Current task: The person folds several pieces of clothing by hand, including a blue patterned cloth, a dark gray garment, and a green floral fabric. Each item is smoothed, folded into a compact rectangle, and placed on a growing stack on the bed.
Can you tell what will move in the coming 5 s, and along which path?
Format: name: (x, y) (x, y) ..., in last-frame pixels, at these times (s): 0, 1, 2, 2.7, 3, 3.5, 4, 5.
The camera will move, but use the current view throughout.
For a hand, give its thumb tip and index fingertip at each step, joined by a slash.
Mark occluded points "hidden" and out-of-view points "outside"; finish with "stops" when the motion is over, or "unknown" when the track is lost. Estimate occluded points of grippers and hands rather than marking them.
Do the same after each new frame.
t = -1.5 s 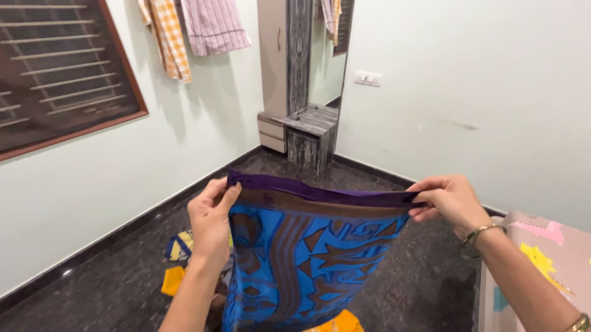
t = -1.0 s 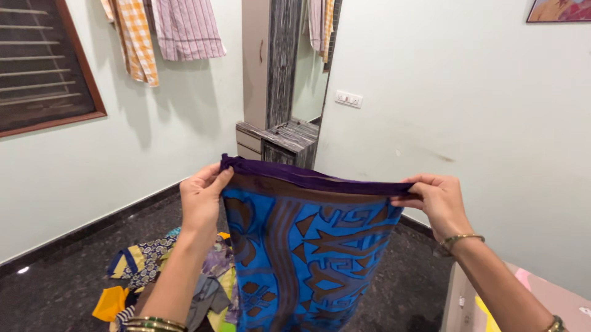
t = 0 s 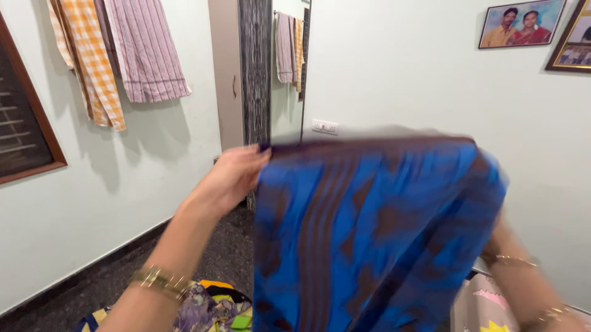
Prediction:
blue and brown patterned cloth: (369, 235) (336, 300) (334, 331) (284, 306) (293, 315) (309, 326) (319, 330) (401, 299)
left hand: (264, 159)/(264, 166) (302, 315)/(306, 297) (273, 304)/(286, 303) (234, 284)/(237, 281) (236, 292)/(240, 286) (256, 281)/(257, 281) (271, 290)/(266, 271) (332, 247)/(339, 256)
right hand: (446, 186)/(435, 185) (315, 250)/(309, 266) (342, 281)/(318, 286) (342, 265)/(345, 262) (359, 239)/(356, 250) (371, 252)/(369, 264) (392, 264)/(385, 273) (470, 226)/(459, 234)

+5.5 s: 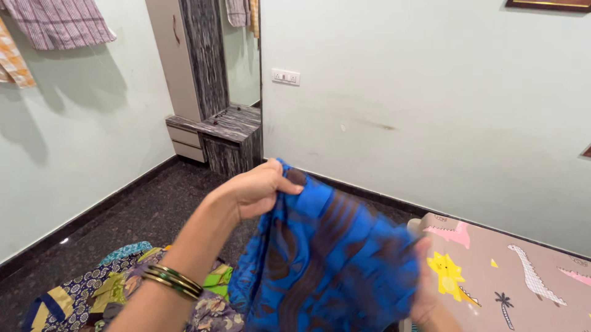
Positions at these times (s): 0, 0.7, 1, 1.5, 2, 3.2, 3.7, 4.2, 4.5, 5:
blue and brown patterned cloth: (328, 260) (291, 275) (308, 257) (334, 314) (404, 270) (587, 303) (513, 324) (494, 322) stops
left hand: (298, 189)/(298, 182) (237, 209)/(227, 196) (237, 196)/(227, 188) (270, 294)/(276, 264) (346, 211)/(336, 196) (489, 236)/(496, 244) (415, 259)/(419, 258) outside/(495, 325) outside outside
right hand: (424, 236)/(371, 242) (361, 207)/(354, 221) (378, 225)/(374, 218) (412, 263)/(400, 271) (501, 227)/(491, 237) outside outside outside outside outside

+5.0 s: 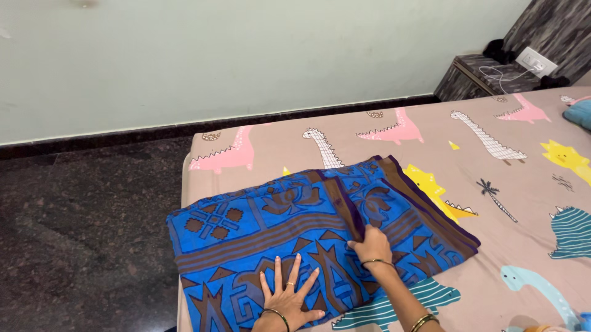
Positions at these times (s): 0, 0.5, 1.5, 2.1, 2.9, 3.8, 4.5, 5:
blue and brown patterned cloth: (319, 244) (322, 238) (335, 235) (344, 240) (326, 261) (317, 262) (316, 258) (288, 254)
left hand: (325, 316)/(318, 272) (302, 284)/(290, 246) (331, 301)/(317, 250) (251, 284)/(242, 296) (232, 303)/(222, 277) (308, 313)/(288, 273) (304, 307)/(283, 265) (222, 272)/(195, 271)
right hand: (348, 241)/(364, 231) (340, 236)/(328, 213) (415, 241)/(436, 196) (470, 250)/(505, 280) (431, 290)/(461, 291) (411, 238)/(408, 209) (420, 277)/(450, 277) (318, 270)/(318, 236)

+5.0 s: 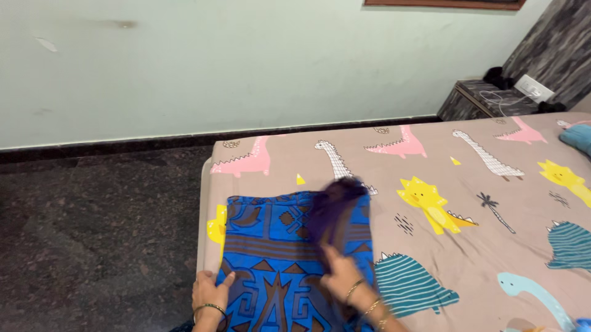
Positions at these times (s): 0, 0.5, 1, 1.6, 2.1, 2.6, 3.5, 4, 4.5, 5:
blue and brown patterned cloth: (297, 260) (296, 263) (297, 265) (341, 258) (344, 257) (330, 251) (285, 247) (289, 255) (288, 228) (298, 257)
left hand: (233, 275)/(208, 273) (239, 293)/(232, 259) (244, 288)/(231, 254) (371, 305)/(356, 266) (349, 322)/(358, 297) (302, 298)/(310, 287) (238, 284)/(226, 282) (261, 312)/(238, 321) (232, 242)/(230, 238) (244, 284)/(221, 281)
right hand: (327, 277)/(327, 244) (297, 270)/(310, 246) (297, 286)/(304, 249) (397, 277)/(373, 285) (373, 282)/(373, 280) (339, 288)/(335, 293) (334, 198)/(338, 188) (341, 229)/(361, 223) (333, 207)/(340, 195) (354, 264)/(369, 261)

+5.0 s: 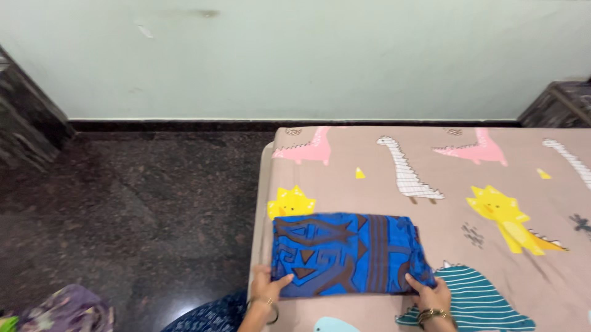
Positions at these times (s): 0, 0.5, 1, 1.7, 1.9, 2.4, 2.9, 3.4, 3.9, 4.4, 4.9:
blue and brown patterned cloth: (349, 255) (349, 252) (340, 253) (318, 263) (273, 257) outside outside hidden hidden hidden outside
left hand: (294, 272)/(272, 265) (329, 279)/(322, 248) (288, 258)/(264, 242) (265, 255)/(274, 250) (201, 272)/(217, 255) outside outside unknown
right hand: (408, 274)/(426, 274) (327, 275)/(327, 247) (388, 257)/(420, 242) (368, 248)/(359, 245) (332, 237)/(321, 237) (176, 280)/(168, 284) outside unknown

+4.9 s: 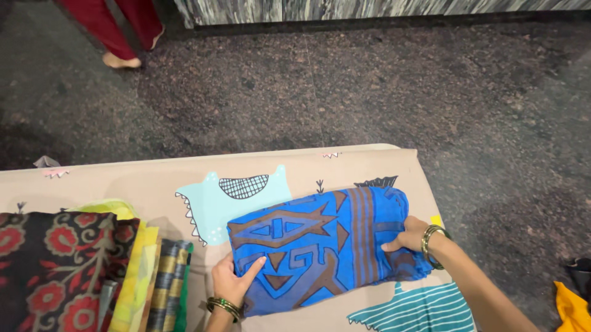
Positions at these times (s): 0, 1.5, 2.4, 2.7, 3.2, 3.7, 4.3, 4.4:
blue and brown patterned cloth: (321, 247) outside outside outside outside hidden hidden hidden
left hand: (263, 261)/(254, 253) outside outside outside (150, 263)/(100, 224) outside outside outside
right hand: (386, 248)/(403, 231) (113, 158)/(94, 132) outside outside (204, 262)/(193, 222) outside outside outside

